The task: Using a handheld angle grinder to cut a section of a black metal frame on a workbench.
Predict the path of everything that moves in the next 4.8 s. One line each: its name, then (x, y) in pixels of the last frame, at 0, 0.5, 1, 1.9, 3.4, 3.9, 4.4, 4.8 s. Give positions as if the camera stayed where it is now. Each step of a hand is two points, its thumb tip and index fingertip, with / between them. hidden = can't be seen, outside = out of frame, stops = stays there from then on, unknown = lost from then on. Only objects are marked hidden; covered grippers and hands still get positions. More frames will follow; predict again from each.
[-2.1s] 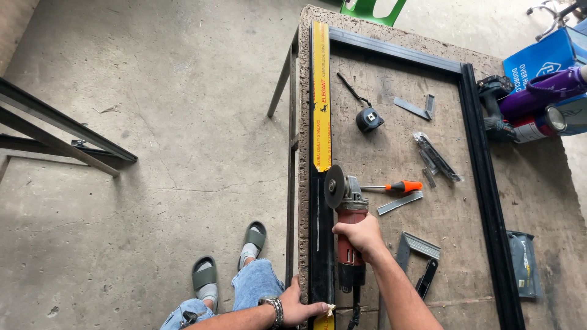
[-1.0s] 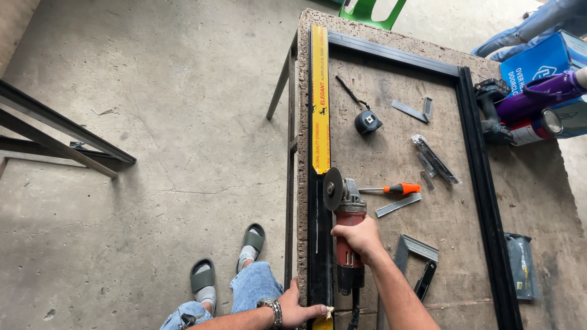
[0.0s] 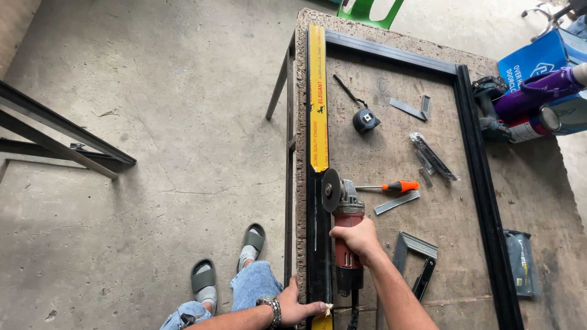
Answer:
red angle grinder: (348, 224) (348, 227) (348, 228) (406, 289) hidden hidden (432, 274) (370, 250)
right hand: (331, 233)/(342, 226) (330, 235)/(341, 227) (330, 237)/(342, 227) (388, 285)/(394, 281) unknown

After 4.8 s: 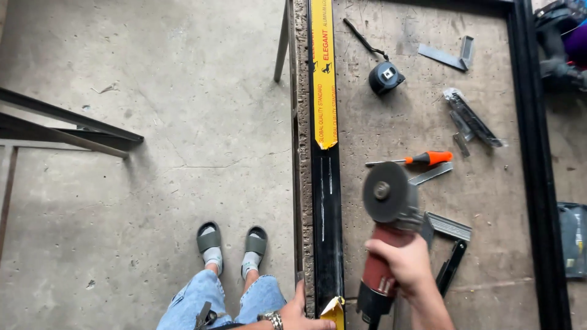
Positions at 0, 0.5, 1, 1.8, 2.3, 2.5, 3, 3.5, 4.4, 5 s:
red angle grinder: (390, 240) (365, 233) (364, 233) (362, 234) stops
right hand: (367, 243)/(378, 233) (345, 240)/(357, 234) (344, 240)/(357, 233) (343, 241)/(355, 234) (341, 241)/(354, 233) stops

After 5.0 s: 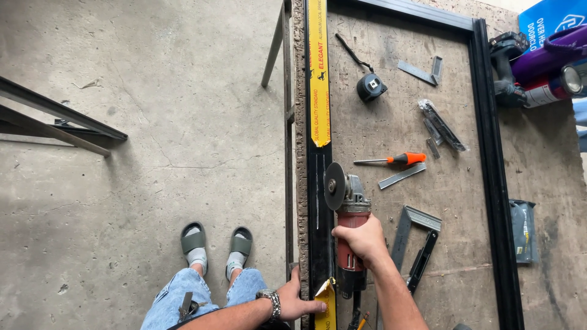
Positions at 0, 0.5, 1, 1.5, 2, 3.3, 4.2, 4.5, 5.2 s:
red angle grinder: (352, 225) (352, 225) (352, 228) (352, 230) (352, 232) (352, 239) (352, 241) stops
right hand: (334, 231)/(347, 220) (335, 233)/(347, 222) (334, 235)/(347, 223) (334, 236)/(347, 224) (334, 239)/(348, 226) (335, 247)/(348, 235) (334, 249)/(349, 235) (335, 251)/(347, 238) (334, 252)/(347, 240)

